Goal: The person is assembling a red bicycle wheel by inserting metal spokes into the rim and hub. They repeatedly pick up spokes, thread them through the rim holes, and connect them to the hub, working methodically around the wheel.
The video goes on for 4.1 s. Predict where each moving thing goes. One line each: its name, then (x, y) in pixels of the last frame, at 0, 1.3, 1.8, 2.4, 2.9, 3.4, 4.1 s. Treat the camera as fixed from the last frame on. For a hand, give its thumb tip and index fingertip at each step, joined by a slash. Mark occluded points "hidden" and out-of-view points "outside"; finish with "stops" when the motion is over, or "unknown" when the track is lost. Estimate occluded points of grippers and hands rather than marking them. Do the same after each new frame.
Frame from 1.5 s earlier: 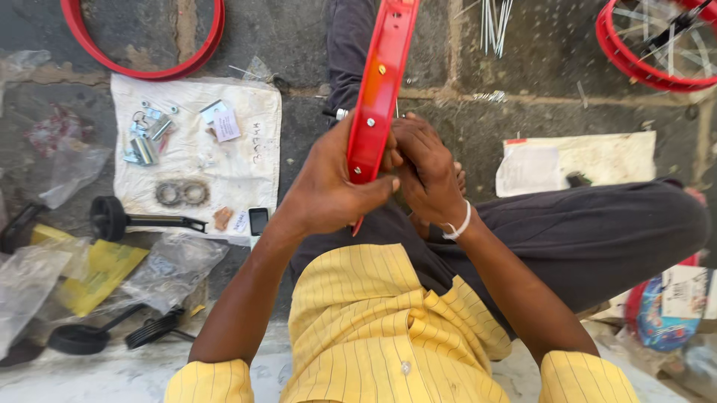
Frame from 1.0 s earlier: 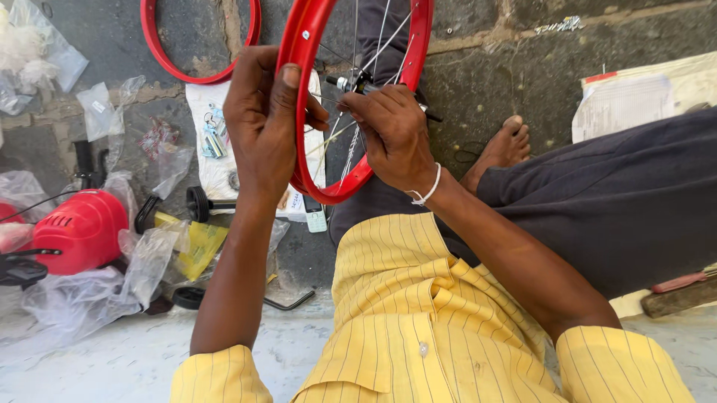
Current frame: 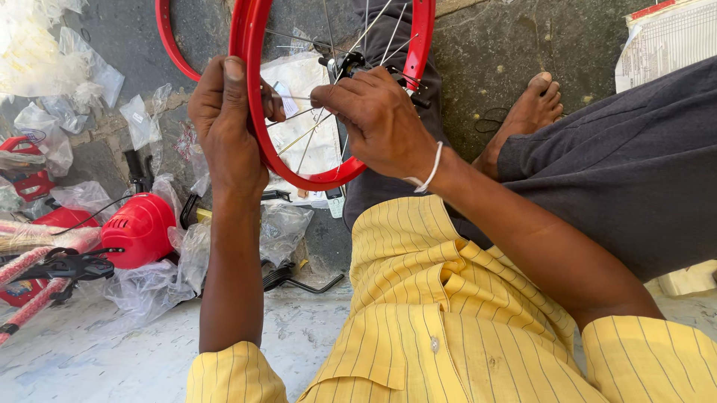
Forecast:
red spoked bicycle wheel: (334, 65) (346, 63) (339, 69) (337, 67) (345, 62) (349, 67) (336, 67)
thin metal spoke: (300, 98) (306, 99) (311, 109) (313, 135) (315, 76) (317, 89) (351, 171)
left hand: (229, 67)/(260, 82) (239, 72)/(270, 90) (236, 72)/(267, 94) (236, 45)/(267, 68) (246, 29)/(272, 53) (252, 47)/(285, 51) (250, 50)/(282, 65)
right hand: (344, 112)/(318, 98) (352, 115)/(322, 101) (348, 119)/(330, 110) (347, 128)/(338, 128) (346, 86)/(331, 84) (351, 101)/(328, 93) (368, 136)/(350, 127)

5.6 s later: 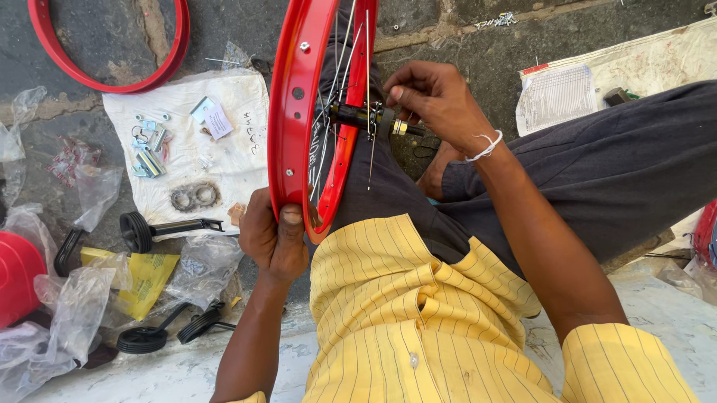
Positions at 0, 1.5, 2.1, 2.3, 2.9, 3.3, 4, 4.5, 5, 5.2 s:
red spoked bicycle wheel: (325, 112) (338, 121) (321, 115) (324, 114) (326, 108) (309, 108) (317, 125) (331, 116) (339, 110) (340, 108)
thin metal spoke: hidden hidden hidden hidden (386, 44) (361, 91) (302, 145) (292, 116) stops
left hand: (291, 208)/(299, 188) (362, 200)/(320, 136) (329, 185)/(294, 123) (323, 178)/(302, 125) (334, 173)/(312, 129) (306, 160)/(282, 111) (265, 64)/(278, 62) (242, 73)/(268, 99) (252, 71)/(274, 102) (253, 70)/(276, 102)
right hand: (394, 88)/(392, 88) (346, 72)/(360, 67) (410, 71)/(404, 71) (388, 111)/(376, 103) (358, 104)/(362, 92) (362, 112)/(367, 108) (341, 140)/(320, 122) stops

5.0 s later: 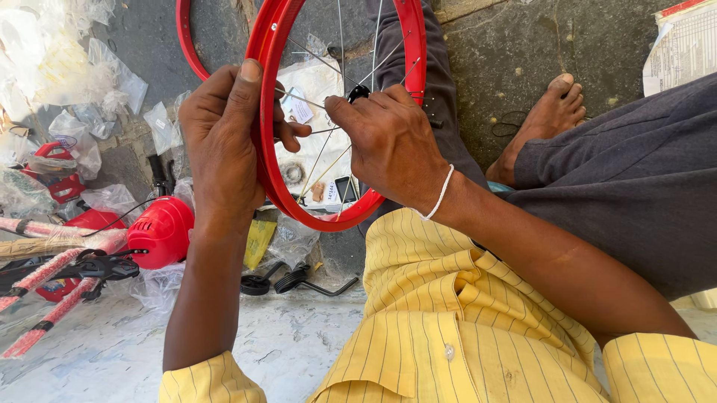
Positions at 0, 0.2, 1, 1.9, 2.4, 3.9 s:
left hand: (243, 67)/(278, 91) (244, 66)/(279, 91) (239, 65)/(281, 90) (242, 66)/(254, 43) (246, 68)/(255, 43) (245, 82)/(283, 49)

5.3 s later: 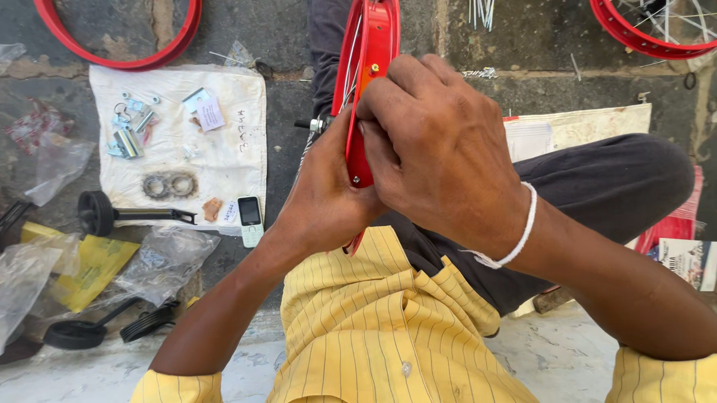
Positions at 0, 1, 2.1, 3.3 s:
red spoked bicycle wheel: (364, 118) (347, 111) stops
left hand: (403, 185)/(390, 107) (399, 196)/(399, 127) (410, 206)/(406, 144) (412, 200)/(399, 143)
right hand: (368, 129)/(378, 116) (386, 93)/(391, 77) (414, 105)/(414, 95) (408, 156)/(385, 128)

